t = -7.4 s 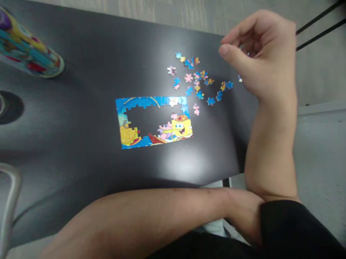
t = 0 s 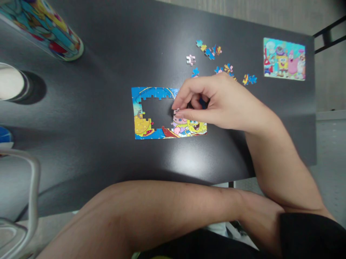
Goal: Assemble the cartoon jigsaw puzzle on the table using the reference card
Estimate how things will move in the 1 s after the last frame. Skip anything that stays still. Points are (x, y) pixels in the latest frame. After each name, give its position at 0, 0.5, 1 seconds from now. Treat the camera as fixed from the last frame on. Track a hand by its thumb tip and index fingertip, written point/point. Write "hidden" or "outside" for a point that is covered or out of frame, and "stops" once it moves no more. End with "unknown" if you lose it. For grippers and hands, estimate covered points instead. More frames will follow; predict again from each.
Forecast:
left hand: (289, 210)/(283, 214) (244, 174)/(250, 185) (265, 185)/(299, 246)
right hand: (176, 120)/(178, 117) (174, 103)/(176, 99) (204, 56)/(216, 51)

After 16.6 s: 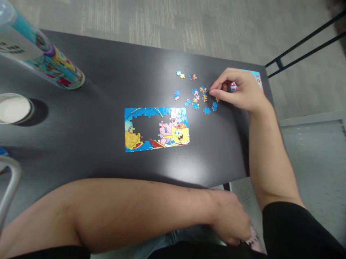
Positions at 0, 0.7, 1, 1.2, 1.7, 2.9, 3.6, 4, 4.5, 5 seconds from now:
blue puzzle piece with pink end: (177, 95) (177, 95) (177, 95) (177, 95) (177, 95) (177, 95) (177, 96) (164, 114) (164, 118) (167, 118)
left hand: (239, 240)/(228, 238) (231, 235)/(229, 231) (234, 235)/(232, 230) (234, 235)/(232, 228) (233, 234)/(232, 230) (233, 233)/(224, 227) (230, 232)/(224, 228) (235, 228)/(227, 231) (234, 230)/(224, 232) (233, 231)/(225, 231)
right hand: (205, 97)/(211, 95) (197, 99)/(199, 97) (201, 89)/(202, 89) (208, 76)/(211, 77) (190, 93)/(198, 89) (192, 94)/(195, 90) (174, 101)/(175, 95) (163, 116)/(168, 115) (161, 121)/(168, 120) (165, 119)/(167, 117)

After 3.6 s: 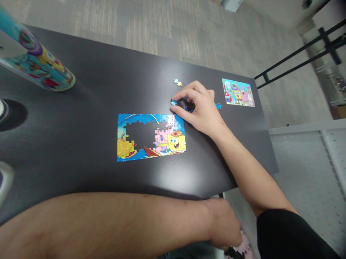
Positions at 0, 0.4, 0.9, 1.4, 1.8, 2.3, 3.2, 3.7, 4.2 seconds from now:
blue puzzle piece with pink end: (174, 104) (161, 122) (161, 125) (163, 125) stops
right hand: (170, 108)/(172, 101) (159, 124)/(164, 122) (157, 129)/(164, 127) (161, 126)/(163, 124) (193, 89)/(193, 88) (166, 110)/(173, 100) (200, 94)/(198, 93) (189, 104)/(191, 98) (185, 107)/(189, 102)

